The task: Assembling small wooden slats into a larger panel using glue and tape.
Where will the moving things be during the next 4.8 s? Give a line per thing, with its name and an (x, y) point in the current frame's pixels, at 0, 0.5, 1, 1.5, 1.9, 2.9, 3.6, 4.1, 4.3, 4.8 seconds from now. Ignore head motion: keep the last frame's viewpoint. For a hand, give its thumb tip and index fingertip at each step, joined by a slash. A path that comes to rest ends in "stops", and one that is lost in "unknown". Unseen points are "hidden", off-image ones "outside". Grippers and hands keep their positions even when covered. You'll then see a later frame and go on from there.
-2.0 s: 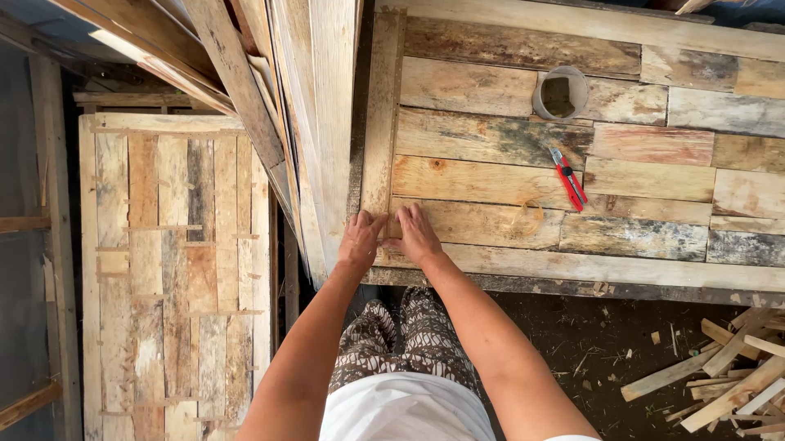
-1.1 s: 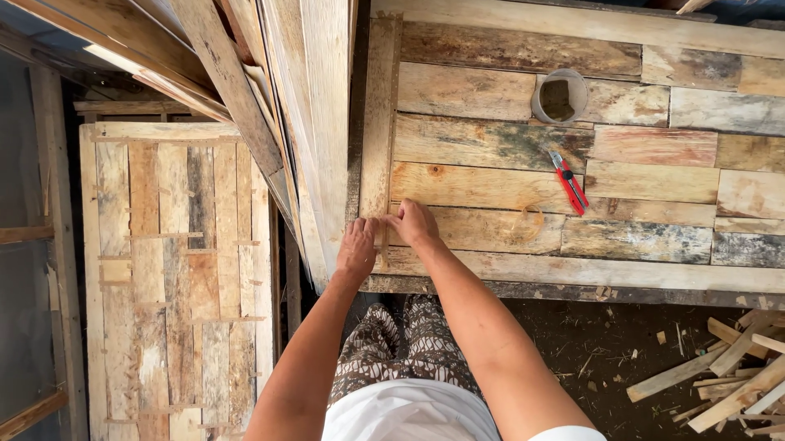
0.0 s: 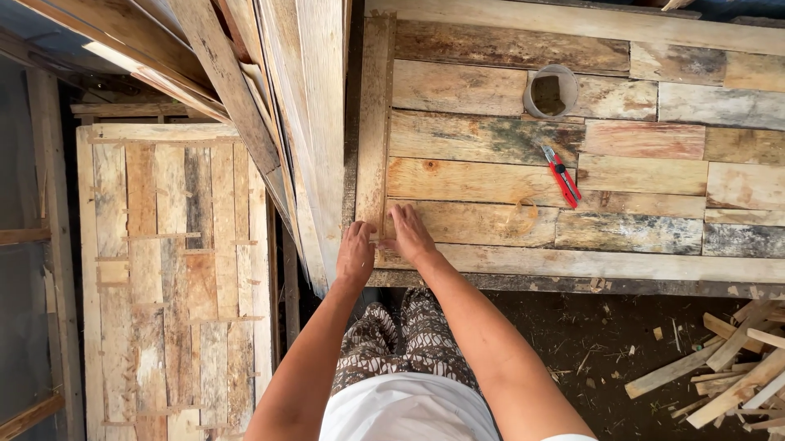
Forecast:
short piece of brown paper tape: hidden hidden hidden hidden (381, 248) (379, 243) (371, 237) (369, 230) (369, 229) (363, 228)
left hand: (370, 245)/(373, 231) (388, 258)/(371, 268) (387, 261)/(375, 263) (384, 258)/(378, 264) (387, 257)/(382, 259) (375, 254)/(374, 255) (369, 235)/(360, 247) (359, 225)/(339, 215) stops
right hand: (381, 248)/(390, 214) (383, 241)/(397, 241) (379, 244)/(397, 237) (377, 248)/(397, 237) (378, 246)/(399, 230) (394, 238)/(389, 236) (379, 237)/(383, 237) (383, 231)/(386, 233) (379, 229)/(382, 233) (371, 234)/(371, 235)

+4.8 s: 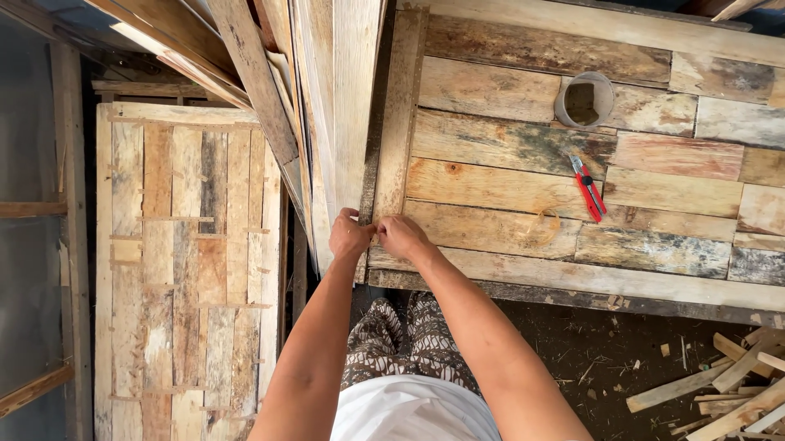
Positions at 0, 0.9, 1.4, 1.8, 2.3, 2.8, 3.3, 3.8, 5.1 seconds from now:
right hand: (384, 236)/(383, 237) (376, 238)/(378, 235) (374, 239)/(379, 229) (376, 234)/(382, 225) (372, 235)/(383, 223) (378, 238)/(382, 227) (377, 240)/(381, 223) (387, 232)/(398, 226) (402, 225)/(413, 228)

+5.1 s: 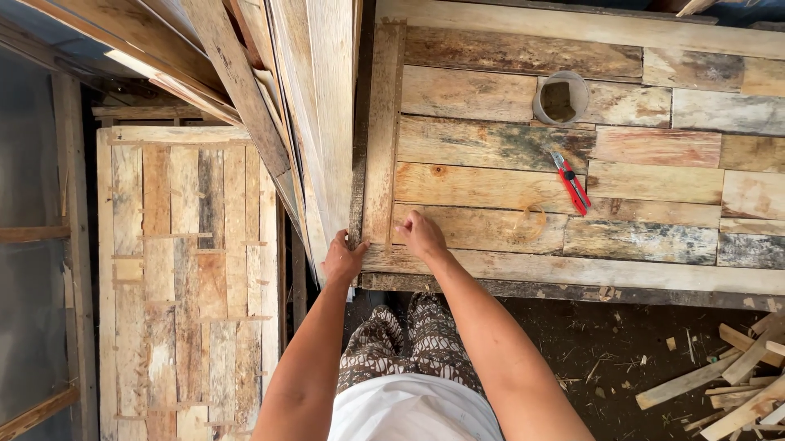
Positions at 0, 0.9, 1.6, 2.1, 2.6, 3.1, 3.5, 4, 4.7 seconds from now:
left hand: (369, 244)/(343, 231) (368, 246)/(342, 232) (367, 247)/(343, 233) (366, 247)/(342, 233) (366, 246)/(342, 233) (366, 247)/(342, 233) (366, 249)/(341, 234) (365, 250)/(337, 219) (402, 206)/(382, 176)
right hand: (396, 228)/(407, 230) (383, 245)/(405, 234) (384, 260)/(407, 225) (384, 257)/(405, 231) (383, 261)/(405, 233) (384, 256)/(407, 223) (387, 249)/(403, 234) (384, 262)/(405, 233) (390, 264)/(402, 247)

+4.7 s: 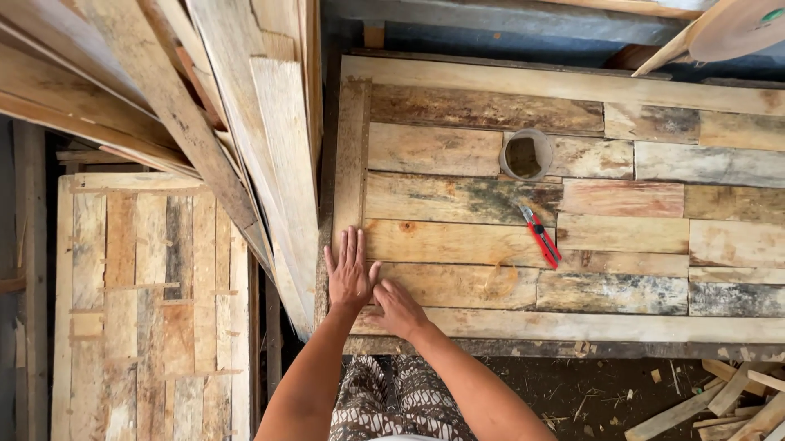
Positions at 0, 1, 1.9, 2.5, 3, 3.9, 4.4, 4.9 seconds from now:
left hand: (380, 260)/(358, 230) (383, 250)/(357, 221) (382, 252)/(363, 221) (383, 242)/(362, 220) (480, 244)/(464, 225) (517, 214)/(502, 202) (538, 137)/(529, 114) (513, 135)/(500, 105)
right hand: (368, 320)/(380, 303) (391, 272)/(399, 256) (391, 273)/(398, 257) (475, 257)/(478, 255) (553, 248)/(546, 245) (556, 219)/(558, 207) (564, 144)/(565, 130) (530, 143)/(532, 119)

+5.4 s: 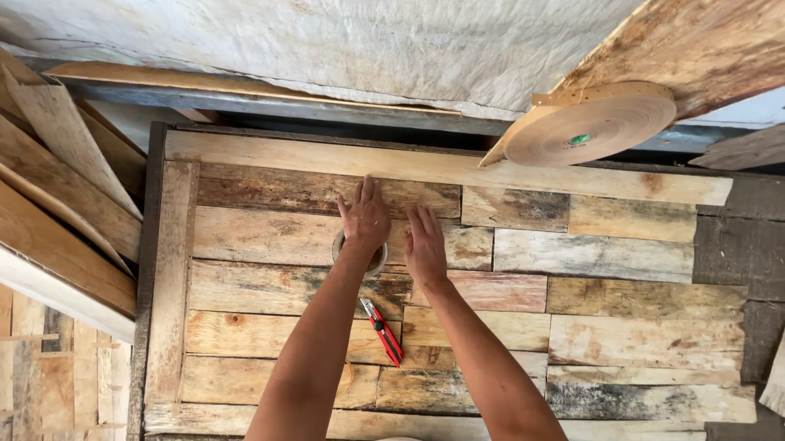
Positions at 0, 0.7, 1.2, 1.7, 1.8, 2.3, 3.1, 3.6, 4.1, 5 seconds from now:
red utility knife: (383, 331) (380, 328) (390, 329) (408, 257) (405, 251) (481, 268) (596, 289) (498, 275) (447, 269) (437, 265)
clear plastic cup with brown sponge: (358, 251) (358, 251) (358, 251) (365, 257) (366, 253) (441, 268) (550, 281) (556, 286) stops
left hand: (385, 203)/(374, 179) (358, 301)/(361, 287) (347, 321)/(341, 307) (340, 311)/(337, 292) (341, 308)/(338, 289) (411, 305)/(411, 288) (464, 308)/(459, 296) (426, 284)/(422, 265) (408, 275)/(403, 249) (409, 274)/(406, 247)
right hand: (411, 233)/(411, 208) (375, 352)/(388, 334) (388, 347)/(401, 330) (385, 260)/(398, 265) (385, 254)/(395, 260) (462, 276)/(464, 279) (581, 289)/(587, 290) (503, 284)/(500, 277) (452, 286)/(454, 259) (449, 289)/(443, 254)

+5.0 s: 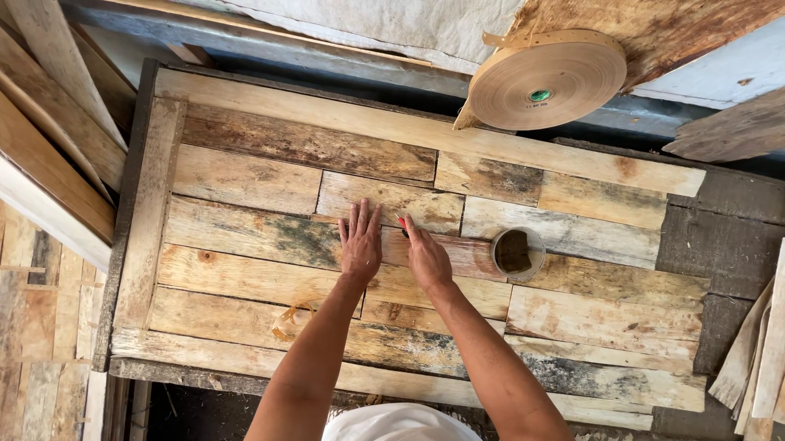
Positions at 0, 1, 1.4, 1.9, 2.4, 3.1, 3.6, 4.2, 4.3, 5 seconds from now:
red utility knife: (404, 224) (421, 207) (418, 203) (412, 202) (437, 195) (442, 194) (452, 196) stops
left hand: (377, 231)/(377, 204) (385, 208)/(378, 179) (382, 209)/(378, 181) (381, 208)/(378, 180) (393, 201)/(386, 174) stops
right hand: (413, 248)/(410, 214) (423, 223)/(429, 197) (421, 219)/(426, 193) (419, 222)/(422, 195) (435, 213)/(447, 184) (439, 216)/(453, 183) stops

